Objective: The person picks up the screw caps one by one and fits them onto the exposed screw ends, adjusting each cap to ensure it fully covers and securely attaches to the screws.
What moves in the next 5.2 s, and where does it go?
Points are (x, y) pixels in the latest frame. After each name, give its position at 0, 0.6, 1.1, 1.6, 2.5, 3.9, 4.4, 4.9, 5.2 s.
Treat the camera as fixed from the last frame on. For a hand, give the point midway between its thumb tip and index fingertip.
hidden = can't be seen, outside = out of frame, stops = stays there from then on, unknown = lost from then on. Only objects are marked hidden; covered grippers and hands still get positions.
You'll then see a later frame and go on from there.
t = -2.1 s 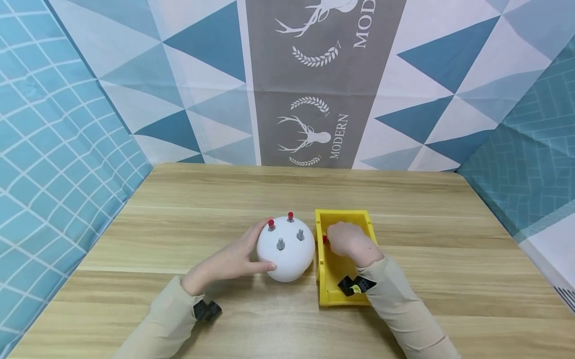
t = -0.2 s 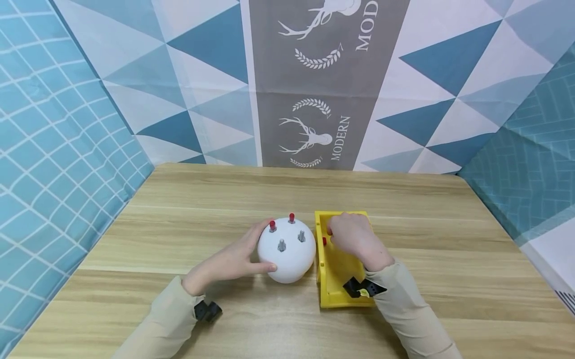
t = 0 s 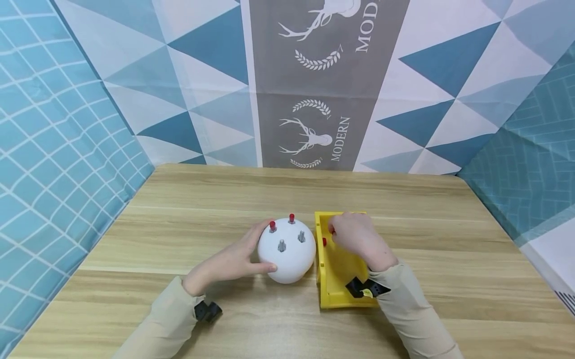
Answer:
small red screw cap: (332, 229) (333, 228) (330, 223) (330, 222) (320, 226) (291, 236) (283, 237) stops
right hand: (332, 237) (329, 230) (325, 228) (323, 229) (313, 233) (283, 243) (275, 242) stops

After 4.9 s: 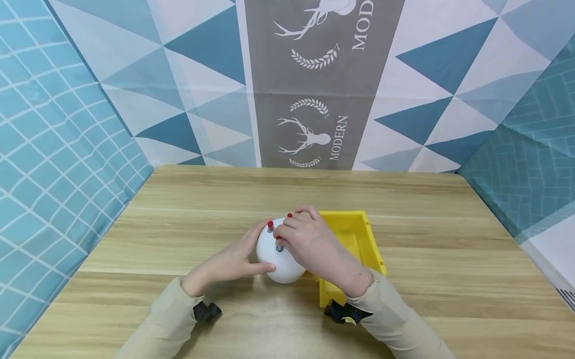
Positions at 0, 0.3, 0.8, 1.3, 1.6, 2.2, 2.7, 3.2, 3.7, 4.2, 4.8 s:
right hand: (270, 243) (270, 243) (270, 245) (269, 247) (271, 248) (271, 247) (278, 247) (299, 236) (316, 227) stops

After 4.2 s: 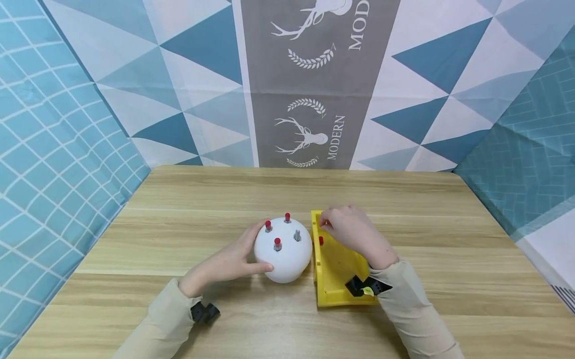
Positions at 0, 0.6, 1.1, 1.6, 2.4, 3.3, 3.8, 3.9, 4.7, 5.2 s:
small red screw cap: (321, 240) (321, 240) (321, 240) (322, 241) (327, 242) (325, 226) (319, 227) (317, 227) (303, 228) (298, 230)
right hand: (317, 229) (315, 229) (318, 239) (319, 250) (323, 244) (320, 229) (315, 227) (313, 228) (298, 229) (293, 231)

